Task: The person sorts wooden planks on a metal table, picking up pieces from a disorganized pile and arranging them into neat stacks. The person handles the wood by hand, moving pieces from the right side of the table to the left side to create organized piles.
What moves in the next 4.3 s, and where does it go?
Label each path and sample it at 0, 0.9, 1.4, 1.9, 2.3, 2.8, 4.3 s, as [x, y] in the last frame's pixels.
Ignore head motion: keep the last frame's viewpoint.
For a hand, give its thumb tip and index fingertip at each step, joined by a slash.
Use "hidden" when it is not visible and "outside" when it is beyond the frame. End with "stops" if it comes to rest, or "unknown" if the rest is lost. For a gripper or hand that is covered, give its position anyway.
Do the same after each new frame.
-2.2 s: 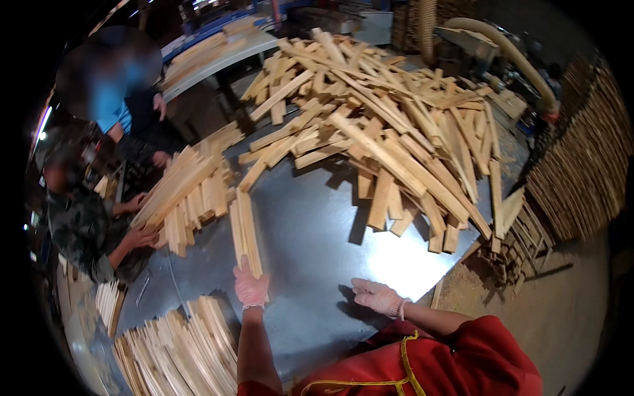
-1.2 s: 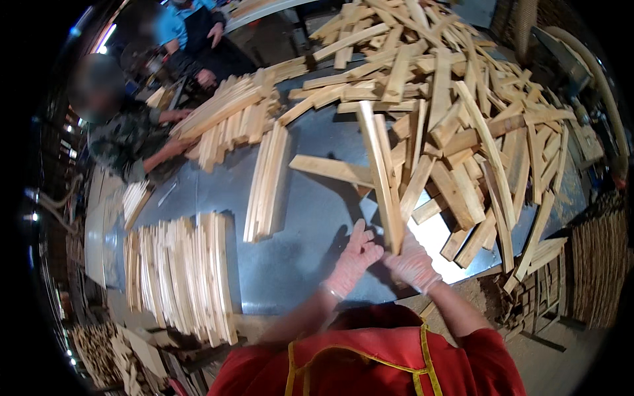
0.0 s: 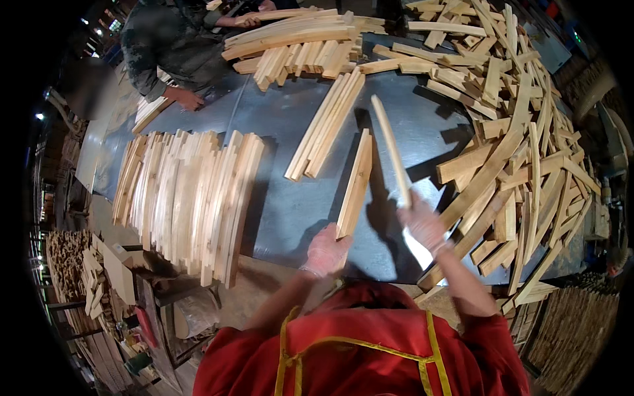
pair of wooden planks: [355, 188] [355, 205] [334, 196] [249, 202] [248, 213] hidden hidden
short wooden plank: [391, 150] [366, 202] [346, 195] [258, 199] [257, 206] hidden hidden
long wooden slat: hidden [466, 245] [464, 243] [466, 249] [446, 214] [265, 207] [258, 214]
wide wooden plank: hidden hidden hidden hidden hidden [468, 176] [352, 205]
left hand: [352, 239]/[337, 234] [345, 230]/[340, 225] [332, 241]/[318, 221] [253, 237]/[238, 217] [391, 270]/[385, 237] [266, 241]/[263, 233] [326, 248]/[320, 243]
right hand: [400, 211]/[414, 190] [341, 263]/[363, 241] [447, 243]/[467, 233] [461, 250]/[484, 238] [378, 266]/[401, 244] [430, 250]/[441, 234] [369, 275]/[372, 278]

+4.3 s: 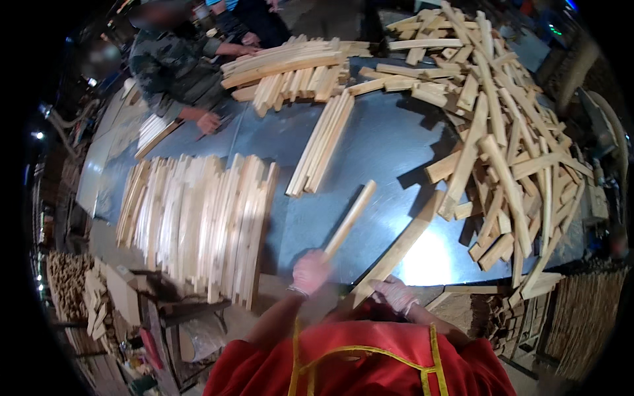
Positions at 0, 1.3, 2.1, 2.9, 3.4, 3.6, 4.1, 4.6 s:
bundle of wooden slats: [321, 144] [321, 144] [321, 144] [321, 144] [321, 144] [321, 144] [321, 144] [339, 142]
wide wooden plank: [349, 220] [419, 180] [318, 225] [305, 148] [305, 148] [305, 148] [305, 148] [323, 153]
flat pale plank: [396, 249] [428, 216] [380, 208] [360, 180] [334, 175] [340, 181] [354, 170] [350, 154]
long curved plank: hidden [505, 169] [505, 169] [415, 148] [461, 131] stops
long wooden plank: hidden hidden hidden hidden [389, 187] [362, 210] [364, 182] [357, 163]
left hand: [327, 262]/[321, 257] [391, 263]/[392, 256] [309, 257]/[308, 241] [357, 240]/[343, 223] [324, 236]/[316, 227] [341, 248]/[325, 227] [331, 212]/[324, 199] [331, 169]/[325, 171]
right hand: [372, 283]/[374, 286] [410, 264]/[409, 253] [379, 219]/[381, 217] [388, 138]/[385, 141] [383, 167]/[383, 163] [354, 207]/[364, 197] [354, 199]/[365, 189] [342, 179]/[354, 174]

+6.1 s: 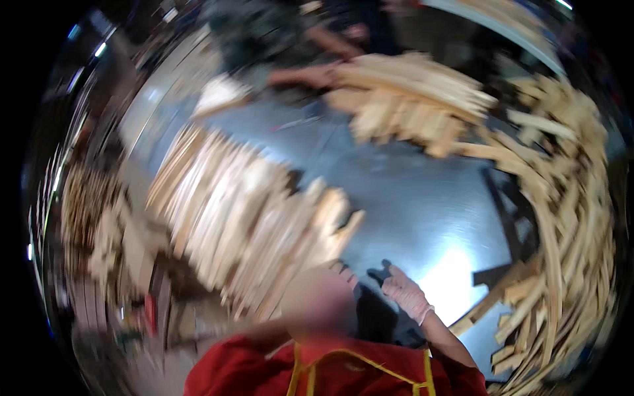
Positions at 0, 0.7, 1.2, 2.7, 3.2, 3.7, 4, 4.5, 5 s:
bundle of wooden slats: [312, 243] [268, 204] hidden hidden hidden hidden hidden hidden hidden
tan wooden plank: hidden hidden hidden [494, 252] [327, 227] [301, 219] [291, 243] [250, 204] [247, 204]
long tan plank: hidden hidden [466, 315] [459, 343] [332, 282] [302, 276] [281, 255] [235, 205] [232, 206]
pale wooden plank: hidden hidden hidden hidden [364, 220] [364, 220] [364, 220] [353, 234] [286, 237]
pale wooden plank: hidden hidden hidden [530, 271] [389, 242] [374, 248] stops
left hand: [351, 300]/[355, 274] [282, 281]/[286, 256] [229, 223]/[229, 208] [472, 318]/[476, 298] [328, 279]/[332, 268] [300, 261]/[303, 256] [295, 241]/[286, 231] [243, 235]/[234, 214] [239, 239]/[238, 222]
right hand: [382, 288]/[390, 268] [270, 238]/[276, 245] [288, 248]/[301, 230] [499, 310]/[525, 305] [370, 288]/[397, 267] [314, 283]/[327, 256] [292, 311]/[301, 294] [339, 309]/[349, 286] [273, 280]/[290, 264]

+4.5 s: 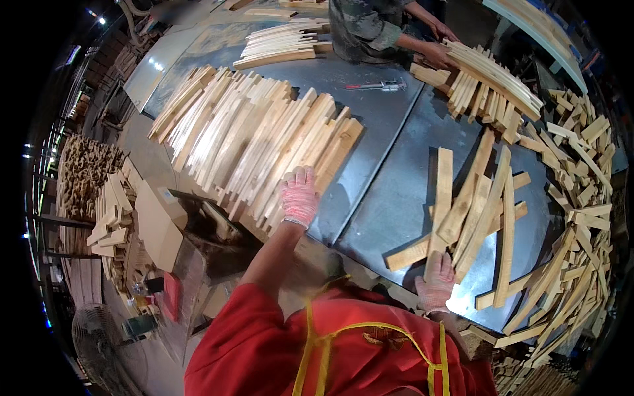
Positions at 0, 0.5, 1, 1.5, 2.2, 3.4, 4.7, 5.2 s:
pale wooden plank: [441, 203] [373, 200] [330, 164] [328, 169] hidden hidden hidden hidden
pale wooden plank: [473, 216] [473, 216] [473, 216] [381, 196] [334, 183] hidden hidden hidden
wooden slat: hidden hidden hidden hidden hidden [537, 159] [386, 216] [364, 184]
flat wooden plank: hidden hidden hidden hidden hidden hidden [417, 211] [590, 169]
left hand: [320, 194]/[313, 169] [315, 198]/[316, 178] [314, 216]/[309, 186] [306, 244]/[304, 219] [289, 251]/[288, 253] [330, 257]/[333, 245] [382, 224]/[384, 216] [346, 206]/[344, 195]
right hand: [426, 275]/[440, 252] [359, 245]/[375, 229] [417, 205]/[435, 189] [365, 248]/[373, 232] [313, 236]/[338, 220] [518, 203]/[516, 194] [402, 246]/[402, 233] [580, 216]/[580, 207]

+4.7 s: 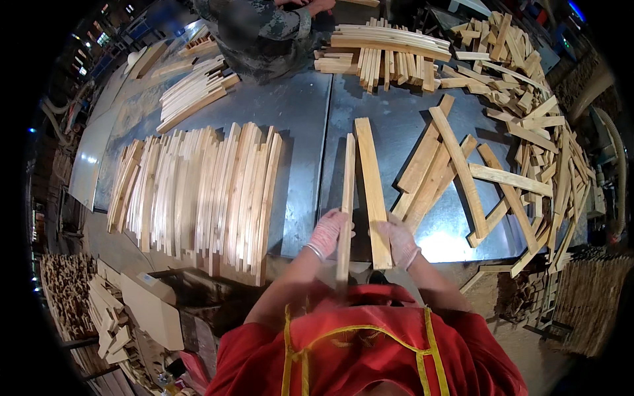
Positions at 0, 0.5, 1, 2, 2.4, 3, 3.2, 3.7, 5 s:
wooden slat: [346, 208] [314, 188] [284, 201] hidden hidden hidden hidden hidden hidden
flat wooden plank: [372, 190] [517, 76] hidden hidden hidden hidden hidden hidden hidden
curved wooden slat: [460, 168] [460, 168] [471, 173] [383, 185] [300, 181] [287, 191] [287, 191] hidden hidden
knotty wooden plank: [428, 188] [428, 188] [443, 180] [378, 188] [297, 183] [281, 193] [281, 193] hidden hidden
short knotty plank: [448, 173] [448, 173] [448, 173] [448, 173] [448, 173] [455, 182] [451, 195] [368, 193] hidden
brown wooden plank: [426, 144] [426, 144] [426, 144] [426, 144] [426, 144] [429, 138] [428, 166] [365, 176] hidden
yellowish wooden plank: hidden [414, 192] [414, 192] [414, 192] [414, 192] [416, 187] [414, 193] [358, 201] hidden
left hand: [346, 217]/[345, 209] [307, 216]/[301, 207] [403, 247]/[399, 220] [372, 246]/[360, 228] [281, 249]/[267, 228] [409, 197]/[400, 174] [400, 233]/[397, 206] [350, 261]/[335, 246] [273, 280]/[282, 281]
right hand: [375, 228]/[370, 217] [527, 120]/[524, 113] [467, 198]/[461, 189] [378, 250]/[375, 239] [452, 201]/[459, 188] [451, 198]/[462, 180] [446, 210]/[454, 195] [356, 220]/[365, 203] [307, 209]/[312, 203]

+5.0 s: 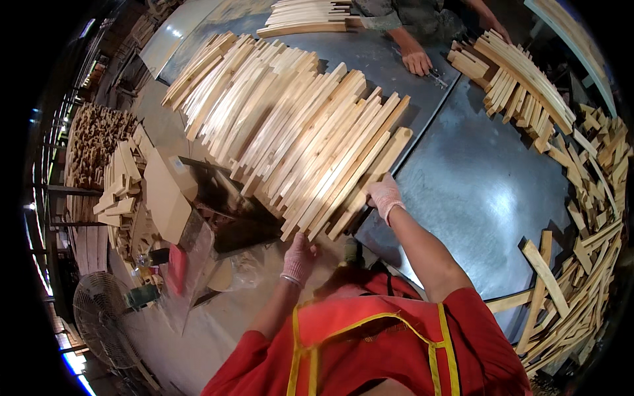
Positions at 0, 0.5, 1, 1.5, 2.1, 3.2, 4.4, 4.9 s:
thick wooden plank: [374, 181] [385, 195] [402, 209] [410, 209] [407, 199] hidden hidden hidden
small bunch of slats: [362, 168] [365, 176] [370, 171] [383, 150] [384, 148] [414, 150] [423, 191] [438, 206]
thin wooden slat: hidden hidden hidden hidden hidden hidden [314, 155] [405, 195]
left hand: [299, 232]/[306, 237] [326, 239]/[328, 243] [333, 220]/[321, 216] [356, 231]/[355, 193] [354, 219]/[351, 185] [374, 229]/[374, 192] [277, 196]/[287, 198] [374, 248]/[372, 234]
right hand: [368, 185]/[376, 181] [388, 194]/[390, 185] [405, 209]/[408, 199] [413, 208]/[415, 200] [408, 197]/[411, 189] [429, 181]/[442, 175] [399, 203]/[428, 185] [418, 217]/[449, 204]

